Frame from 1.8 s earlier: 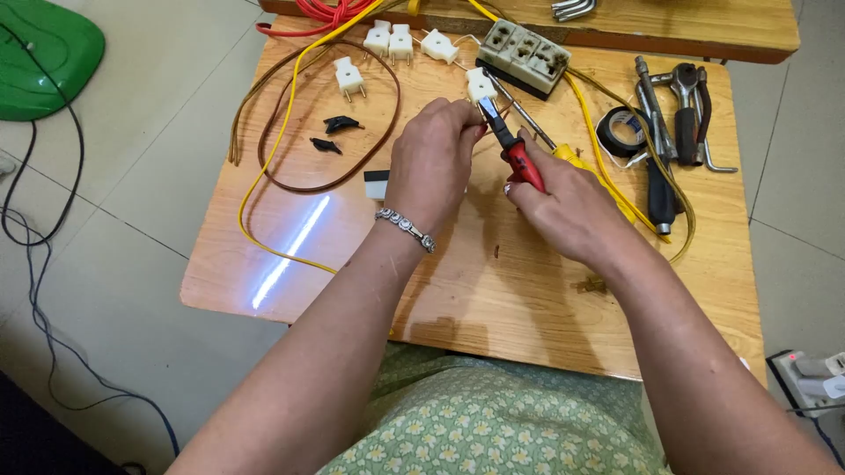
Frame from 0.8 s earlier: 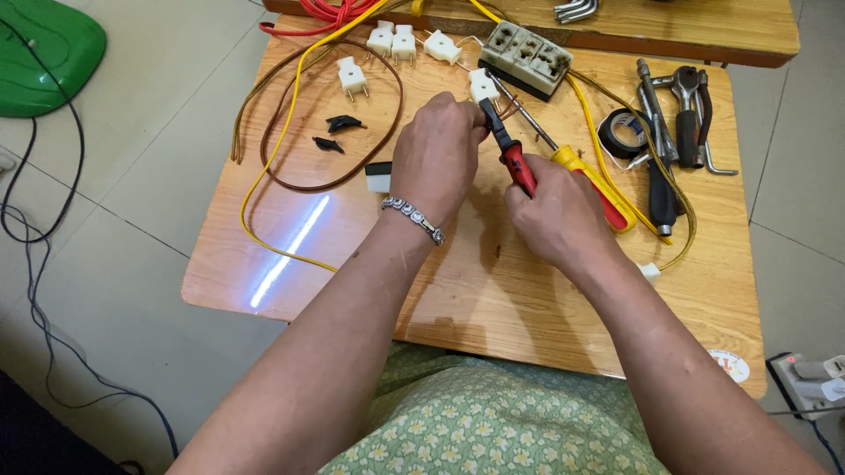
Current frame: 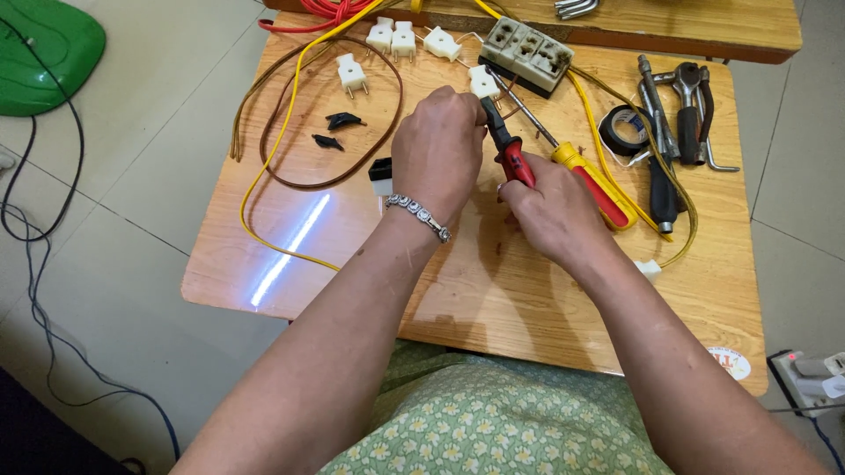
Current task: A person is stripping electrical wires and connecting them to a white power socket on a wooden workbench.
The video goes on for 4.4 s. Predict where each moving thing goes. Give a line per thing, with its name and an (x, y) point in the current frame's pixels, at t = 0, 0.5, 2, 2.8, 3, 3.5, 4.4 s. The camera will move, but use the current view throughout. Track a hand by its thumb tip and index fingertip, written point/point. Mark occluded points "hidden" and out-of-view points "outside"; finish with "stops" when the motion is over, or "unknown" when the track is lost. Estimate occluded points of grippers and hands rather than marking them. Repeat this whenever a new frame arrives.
white and black socket box: (383, 177) (384, 178) (420, 178) stops
short brown wire leads: (488, 119) (490, 123) (486, 123) (483, 134) (480, 132) (476, 137) (479, 131)
right hand: (507, 192)/(510, 199) (501, 186)/(519, 198) (506, 188)/(504, 173) (505, 189)/(503, 182) (501, 192)/(503, 182) (500, 191)/(503, 180) (502, 192)/(502, 170)

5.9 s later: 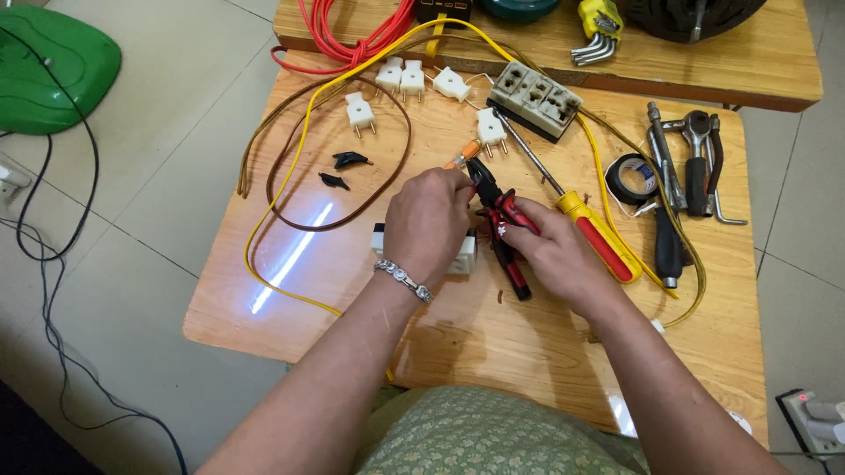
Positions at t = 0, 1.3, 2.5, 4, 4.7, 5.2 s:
red and black pliers: (499, 211) (539, 212) hidden hidden (541, 219) (541, 219)
white and black socket box: (422, 248) (436, 232) (426, 256) (419, 253) (416, 244) (415, 240)
short brown wire leads: (473, 195) (464, 178) (478, 178) (472, 183) stops
left hand: (463, 194)/(470, 188) (446, 161)/(457, 151) (472, 185)/(469, 210) (461, 190)/(464, 210) (451, 183)/(461, 176) (453, 179)/(459, 170)
right hand: (500, 230)/(492, 211) (540, 225)/(552, 178) (475, 162)/(481, 167) (476, 157)/(478, 165) (560, 204)/(585, 181) (528, 240)/(568, 212)

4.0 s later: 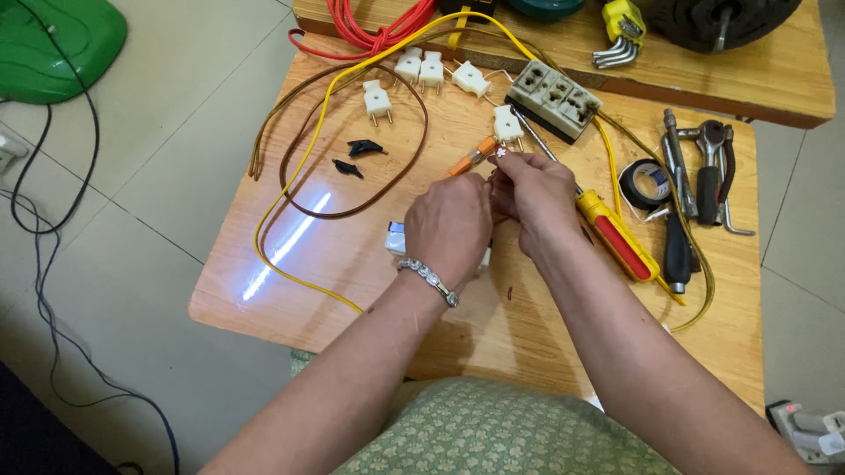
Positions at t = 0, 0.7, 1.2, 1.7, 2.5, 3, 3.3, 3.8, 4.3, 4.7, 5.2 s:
red and black pliers: hidden (556, 220) (556, 220) (549, 225) (563, 213) (540, 210) (536, 203) (527, 198) stops
short brown wire leads: (490, 179) (488, 183) (486, 176) (485, 177) (483, 177) (481, 175) (482, 171) stops
left hand: (481, 185)/(481, 206) (472, 178)/(480, 171) (474, 174)/(479, 166) (474, 171)/(480, 161) (471, 169)/(476, 155) (471, 165)/(473, 148) (470, 164)/(475, 151) (474, 166)/(480, 152) (470, 169)/(477, 152) stops
right hand: (495, 154)/(495, 162) (576, 206)/(602, 186) (543, 240)/(584, 214) (534, 250)/(585, 223) (542, 223)/(545, 215) (508, 238)/(498, 204) (528, 231)/(535, 232) (516, 229)/(524, 219) stops

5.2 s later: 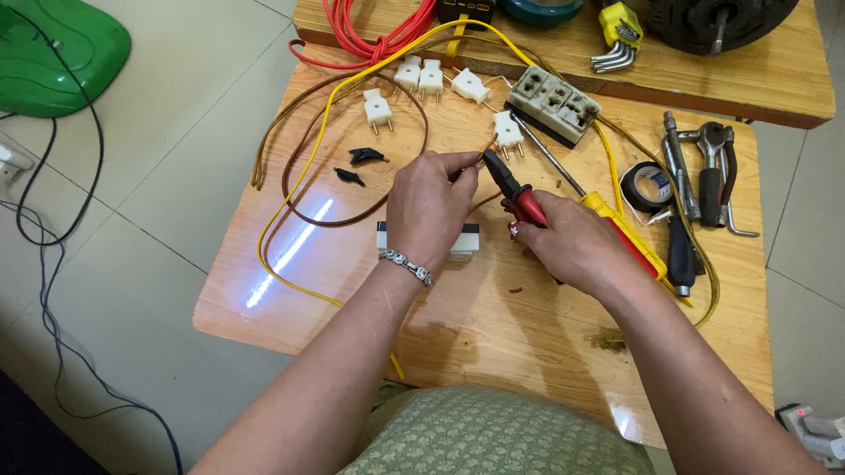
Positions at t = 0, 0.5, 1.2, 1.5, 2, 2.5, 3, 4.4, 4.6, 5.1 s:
red and black pliers: (523, 202) (514, 203) (504, 202) (504, 202) (505, 204) (542, 173) (552, 208) (562, 216) stops
white and black socket box: (429, 241) (428, 242) (424, 240) (425, 239) (426, 240) (404, 248) (425, 234) (402, 243) stops
short brown wire leads: (479, 172) (479, 171) (476, 172) (476, 171) (475, 170) (500, 201) (484, 159) (492, 178) stops
left hand: (469, 178)/(475, 160) (468, 176)/(473, 162) (465, 181)/(468, 177) (466, 180)/(469, 176) (465, 180)/(468, 176) (488, 212)/(490, 206) (471, 168)/(477, 158) (480, 195)/(477, 209) (478, 197)/(476, 209) (486, 207)/(472, 217)
right hand: (517, 234)/(522, 225) (510, 231)/(516, 220) (507, 228)/(513, 223) (510, 229)/(516, 223) (508, 229)/(514, 221) (537, 194)/(542, 197) (546, 231)/(575, 218) (495, 156)/(484, 161) stops

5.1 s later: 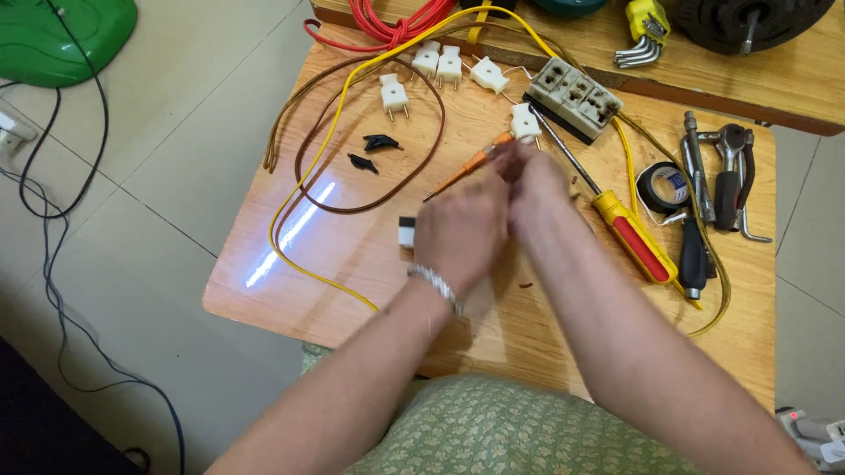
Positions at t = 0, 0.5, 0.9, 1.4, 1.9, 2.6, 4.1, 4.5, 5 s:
white and black socket box: (412, 234) (408, 250) (411, 243) (440, 242) (440, 239) (435, 238) (439, 229) (440, 230) (458, 226)
short brown wire leads: (508, 174) (506, 181) (505, 167) (500, 170) (502, 174) (507, 170) (515, 173) (517, 175) (480, 143)
left hand: (504, 199)/(489, 208) (497, 197)/(491, 208) (485, 180)/(495, 172) (497, 183)/(497, 178) (488, 176)/(491, 170) (499, 181)/(501, 176) (498, 174)/(502, 176) (502, 180)/(508, 176) (471, 142)/(476, 140)
right hand: (512, 150)/(500, 149) (558, 121)/(544, 118) (529, 129)/(535, 126) (506, 161)/(504, 165) (560, 142)/(549, 145) (518, 156)/(519, 165) (531, 153)/(524, 184) (530, 166)/(529, 187) (508, 185)/(507, 204)

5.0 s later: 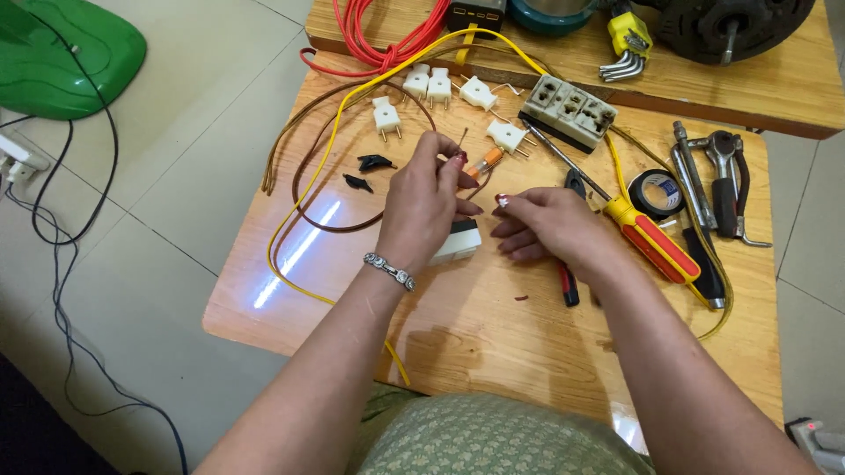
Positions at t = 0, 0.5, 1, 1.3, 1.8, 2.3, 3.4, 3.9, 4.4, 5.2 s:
red and black pliers: (578, 218) (578, 218) (578, 218) (578, 218) (578, 218) (578, 218) (578, 218) (623, 222) (623, 238) (624, 224)
white and black socket box: (446, 241) (451, 245) (444, 241) (435, 245) (422, 248) (413, 251) (381, 250) (377, 251) (372, 248) (451, 228)
short brown wire leads: (465, 161) (466, 173) (488, 162) (500, 180) (503, 206) (502, 223) (480, 218) (494, 237) (485, 230) (523, 162)
left hand: (456, 160)/(461, 158) (458, 153)/(473, 158) (470, 167)/(491, 181) (484, 180)/(499, 200) (495, 209)/(502, 211) (493, 226)/(498, 228) (487, 247)/(477, 215) (476, 247)/(468, 238) (466, 252)/(459, 237) (509, 175)/(513, 163)
right hand: (495, 201)/(497, 218) (490, 209)/(496, 211) (519, 155)/(499, 130) (510, 175)/(499, 161) (518, 207)/(519, 224) (518, 220)/(514, 228) (548, 228)/(552, 232) (557, 249)/(605, 235) (586, 226)/(564, 248) (554, 251)/(547, 217)

